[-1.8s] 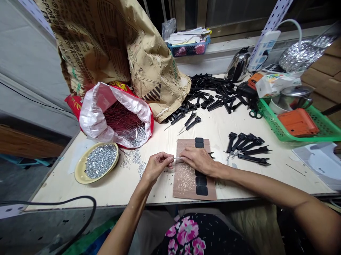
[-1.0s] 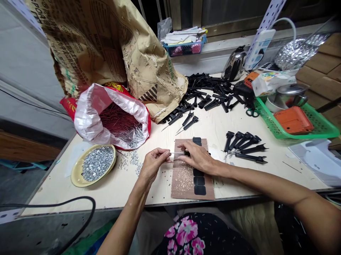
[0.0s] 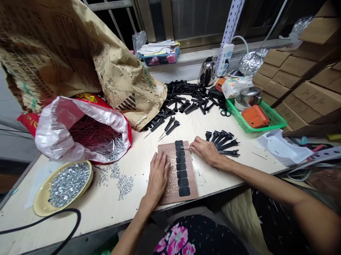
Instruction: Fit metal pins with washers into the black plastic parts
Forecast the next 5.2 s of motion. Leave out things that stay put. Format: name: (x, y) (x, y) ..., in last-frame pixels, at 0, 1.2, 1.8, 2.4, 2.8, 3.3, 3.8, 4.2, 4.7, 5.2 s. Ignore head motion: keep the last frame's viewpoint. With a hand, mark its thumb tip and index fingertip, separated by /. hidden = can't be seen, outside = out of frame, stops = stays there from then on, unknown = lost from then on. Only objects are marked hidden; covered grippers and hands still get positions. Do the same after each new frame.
black plastic part with metal pin: (202, 149) (200, 157) (200, 169) (201, 170) (201, 170) (202, 163) (208, 162) (207, 160) (200, 147) (202, 171)
right hand: (191, 149)/(192, 150) (190, 157)/(192, 160) (191, 173)/(194, 175) (189, 175)/(194, 176) (190, 174)/(193, 174) (190, 164)/(191, 164) (197, 162)/(195, 161) (196, 159)/(195, 159) (188, 148)/(191, 149) (191, 163)/(192, 165)

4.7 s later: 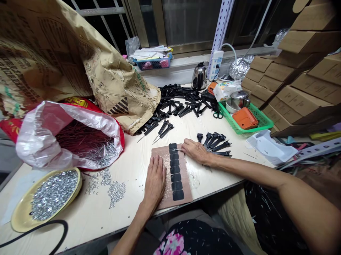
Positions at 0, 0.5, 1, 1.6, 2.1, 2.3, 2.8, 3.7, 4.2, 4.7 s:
black plastic part with metal pin: (194, 149) (196, 173) (196, 162) (209, 152) (221, 148) (216, 152) (211, 161) (201, 159) (199, 163) (198, 159)
left hand: (166, 169)/(163, 157) (166, 169)/(164, 157) (166, 169)/(163, 157) (166, 168)/(164, 156) (166, 168)/(164, 156) (176, 166)/(174, 154) (187, 161)/(188, 158) (162, 168)/(160, 160) stops
right hand: (182, 151)/(185, 152) (184, 166)/(186, 168) (182, 166)/(186, 165) (197, 152)/(197, 152) (211, 150)/(207, 145) (204, 152)/(202, 153) (202, 161)/(200, 163) (190, 159)/(192, 158) (187, 168)/(191, 166) (189, 171)/(192, 171)

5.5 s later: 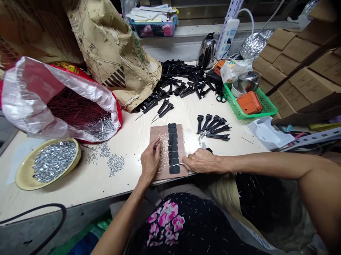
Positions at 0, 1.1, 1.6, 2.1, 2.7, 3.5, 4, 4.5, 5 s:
black plastic part with metal pin: (197, 159) (211, 122) hidden hidden hidden hidden hidden hidden hidden
bunch of black plastic parts with pins: (215, 124) (217, 114) (229, 93) (296, 170) hidden hidden hidden hidden hidden
black plastic part with metal pin: (200, 124) (200, 124) (200, 124) (200, 124) (200, 124) (193, 106) (259, 131) hidden hidden
black plastic part with metal pin: (218, 137) (218, 137) (218, 137) (218, 137) (216, 117) (194, 118) (253, 122) (273, 158) hidden
right hand: (186, 164)/(189, 162) (206, 121)/(200, 122) (234, 91)/(226, 88) (298, 179)/(279, 160) (224, 119)/(220, 117) (196, 114)/(190, 114) (257, 130)/(253, 124) (261, 157)/(258, 146) (158, 114)/(153, 114)

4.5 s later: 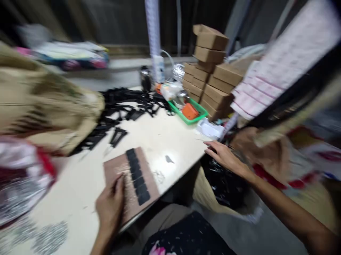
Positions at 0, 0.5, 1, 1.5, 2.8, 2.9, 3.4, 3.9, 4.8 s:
black plastic part with metal pin: (115, 135) (112, 139) (122, 142) (121, 132) (108, 186) (110, 184) (121, 177) (127, 173) (130, 173)
black plastic part with metal pin: (119, 138) (115, 145) (122, 139) (128, 139) stops
right hand: (204, 151)/(200, 143) (104, 148)/(99, 151) (111, 150)/(112, 152) (97, 143)/(91, 143) (66, 208)/(49, 212) (69, 204)/(53, 208) (82, 194)/(79, 193) (90, 188)/(90, 190) (97, 188)/(99, 186)

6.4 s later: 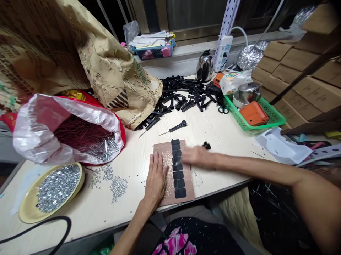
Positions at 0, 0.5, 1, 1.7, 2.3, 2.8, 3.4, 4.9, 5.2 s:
black plastic part with metal pin: (197, 152) (198, 141) (200, 149) (200, 164) hidden hidden hidden hidden hidden
black plastic part with metal pin: (177, 127) (177, 127) (177, 127) (177, 127) (177, 127) (178, 129) (176, 139) (172, 159) (176, 158)
left hand: (167, 167)/(163, 153) (167, 166)/(163, 153) (167, 166)/(163, 153) (167, 167)/(163, 155) (163, 168)/(159, 155) (120, 185)/(122, 175) (121, 184)/(126, 181) (140, 162)/(143, 159) (144, 163)/(144, 161)
right hand: (184, 157)/(185, 162) (185, 153)/(186, 158) (185, 160)/(186, 164) (183, 171)/(187, 173) (264, 177)/(257, 172) (164, 134)/(164, 133) (162, 144)/(161, 142) (155, 162)/(148, 158) (156, 162)/(153, 160)

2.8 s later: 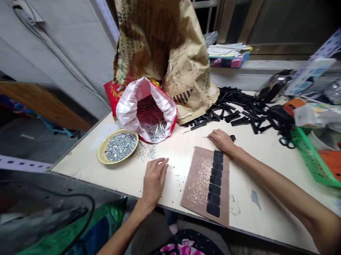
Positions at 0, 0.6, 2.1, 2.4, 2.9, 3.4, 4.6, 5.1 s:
black plastic part with metal pin: (224, 139) (225, 149) (219, 167) (224, 168) (225, 170) (224, 170) (230, 166) (229, 168)
left hand: (167, 166)/(169, 158) (162, 165)/(165, 164) (193, 155)/(193, 154) (195, 158)/(193, 156) (199, 159)/(197, 157) (200, 160)/(198, 158) (207, 163)/(203, 162) (207, 163)/(203, 164)
right hand: (209, 138)/(208, 137) (212, 148)/(209, 145) (204, 161)/(197, 155) (206, 162)/(200, 159) (208, 164)/(204, 161) (208, 163)/(206, 162) (212, 165)/(206, 165) (212, 165)/(208, 166)

